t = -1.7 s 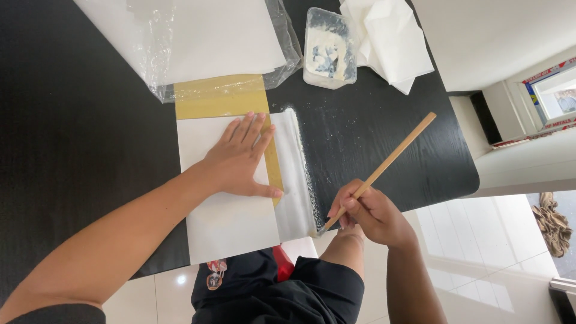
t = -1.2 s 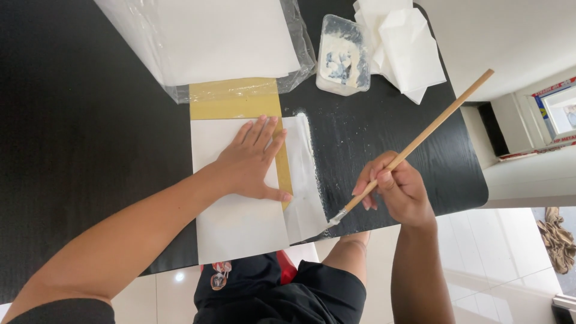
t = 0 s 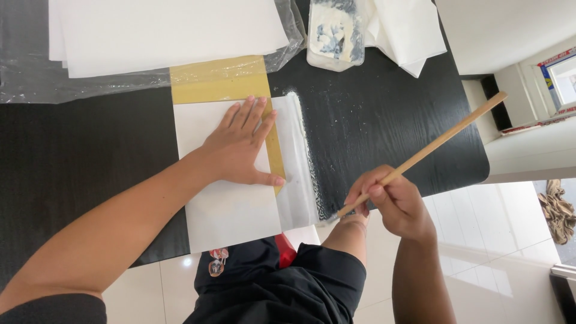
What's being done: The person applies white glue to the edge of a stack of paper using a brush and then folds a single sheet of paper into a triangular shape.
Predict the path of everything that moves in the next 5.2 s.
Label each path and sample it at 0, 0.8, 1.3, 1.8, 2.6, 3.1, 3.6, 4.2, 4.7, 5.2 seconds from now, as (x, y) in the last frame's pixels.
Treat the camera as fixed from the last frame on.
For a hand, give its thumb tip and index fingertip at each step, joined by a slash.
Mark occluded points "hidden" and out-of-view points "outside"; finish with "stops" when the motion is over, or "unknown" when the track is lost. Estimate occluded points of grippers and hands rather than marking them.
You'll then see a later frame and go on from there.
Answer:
wooden-handled glue brush: (417, 158) (410, 150) (363, 78) (356, 51) (382, 53) (362, 79) stops
left hand: (285, 187)/(274, 117) (284, 188)/(273, 117) (282, 186)/(271, 117) (280, 188)/(270, 119) (279, 188)/(268, 118) (278, 186)/(265, 117) (281, 153)/(262, 104) (279, 152)/(253, 99) (277, 151)/(252, 97) (267, 148)/(249, 101)
right hand: (374, 187)/(360, 195) (370, 178)/(357, 186) (334, 106)/(327, 115) (318, 69)/(314, 74) (362, 37)/(361, 34) (360, 88)/(378, 52) (331, 124)/(306, 123) (277, 104)/(273, 97) (277, 104)/(288, 109) (274, 114)/(291, 110)

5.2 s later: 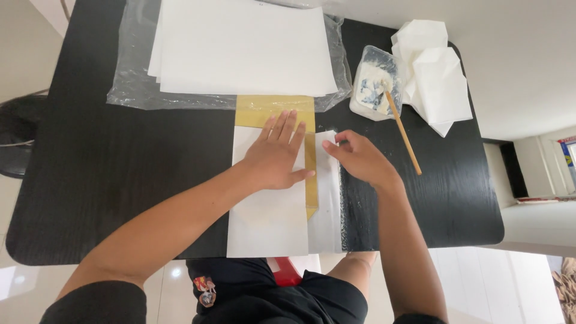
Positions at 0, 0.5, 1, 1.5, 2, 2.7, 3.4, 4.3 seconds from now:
left hand: (313, 172)/(302, 128) (281, 193)/(266, 157) (300, 185)/(299, 151) (296, 176)/(306, 161) (293, 175)/(304, 161) (313, 249)/(315, 224) (290, 252)/(289, 209) (253, 262)/(250, 230)
right hand: (325, 143)/(336, 142) (346, 161)/(322, 170) (326, 177)/(319, 165) (312, 197)/(313, 158) (308, 237)/(314, 201) (314, 179)/(309, 157) (309, 190)/(309, 163) (328, 261)/(327, 239)

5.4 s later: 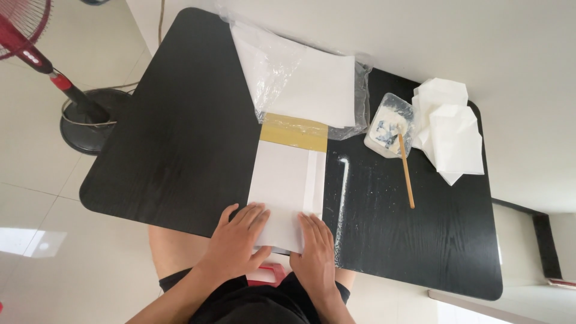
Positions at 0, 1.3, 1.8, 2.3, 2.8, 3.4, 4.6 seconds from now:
left hand: (269, 247)/(268, 213) (267, 200)/(266, 189) (271, 215)/(284, 216) (276, 209)/(281, 211) (273, 210)/(280, 203) (270, 208)/(281, 204) (279, 242)/(280, 205)
right hand: (305, 245)/(300, 216) (295, 219)/(305, 204) (289, 225)/(299, 205) (289, 227)/(298, 206) (288, 224)/(293, 204) (290, 221)/(300, 198) (288, 205)/(285, 184)

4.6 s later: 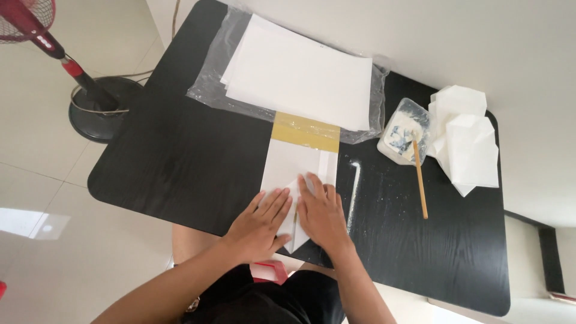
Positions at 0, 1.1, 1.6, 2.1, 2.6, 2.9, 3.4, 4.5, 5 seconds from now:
left hand: (290, 238)/(292, 201) (270, 233)/(282, 226) (283, 223)/(279, 222) (287, 219)/(286, 211) (289, 213)/(278, 193) (283, 195)/(282, 190) (285, 190)/(287, 189) (265, 234)/(284, 222) (281, 217)/(278, 216)
right hand: (301, 201)/(298, 180) (303, 241)/(295, 230) (301, 229)/(301, 223) (296, 223)/(315, 208) (297, 219)/(315, 202) (316, 205)/(314, 198) (312, 200)/(312, 193) (302, 250)/(292, 215) (289, 220)/(302, 203)

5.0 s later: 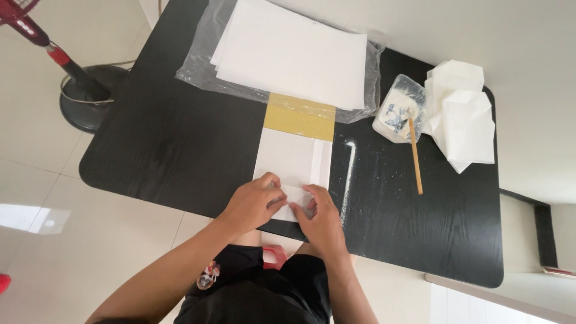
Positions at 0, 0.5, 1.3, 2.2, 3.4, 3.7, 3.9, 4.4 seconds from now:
wooden-handled glue brush: (415, 152) (415, 152) (504, 110) (480, 105) (482, 110) (499, 107) (483, 106) (502, 101)
white paper sheet folded into a bag: (292, 176) (292, 180) (290, 180) (291, 187) (289, 187) (285, 187) stops
left hand: (283, 204)/(280, 203) (288, 201)/(285, 199) (280, 206)/(283, 190) (284, 191)/(277, 195) (283, 193)/(278, 195) (279, 193)/(273, 197) (280, 193)/(274, 195) (278, 192)/(269, 197)
right hand: (291, 206)/(304, 189) (359, 197)/(360, 199) (472, 124)/(470, 127) (453, 121)/(450, 125) (451, 127)/(443, 131) (468, 127)/(457, 130) (451, 127)/(440, 132) (470, 121)/(467, 122)

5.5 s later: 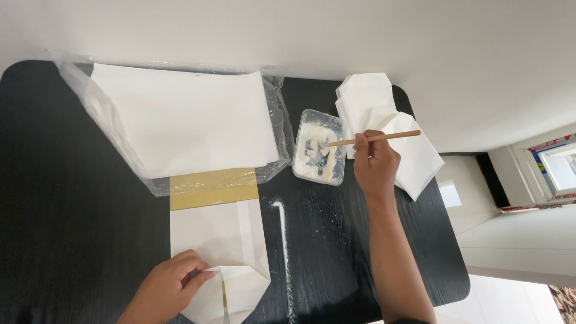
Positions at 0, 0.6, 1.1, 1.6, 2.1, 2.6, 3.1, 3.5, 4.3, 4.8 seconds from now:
wooden-handled glue brush: (370, 140) (352, 137) (401, 145) (304, 185) (268, 178) (294, 185) (290, 186) (310, 175) (311, 180) (298, 181)
white paper sheet folded into a bag: (219, 262) (219, 261) (225, 258) (220, 237) (220, 233) (218, 237) (224, 230) (226, 228) (230, 229) (231, 226)
left hand: (213, 274)/(207, 279) (212, 271)/(207, 278) (214, 261)/(213, 266) (208, 240)/(210, 237) (207, 243)/(209, 235) (203, 247)/(202, 244) (209, 238)/(210, 237) (210, 237)/(210, 234) (215, 236)/(213, 234) (215, 232)/(213, 230)
right hand: (361, 136)/(359, 138) (342, 134)/(343, 138) (414, 135)/(397, 147) (305, 180)/(298, 168) (258, 184)/(249, 175) (288, 192)/(275, 178) (277, 194)/(269, 195) (295, 187)/(290, 181) (291, 193)/(288, 182) (272, 202)/(274, 190)

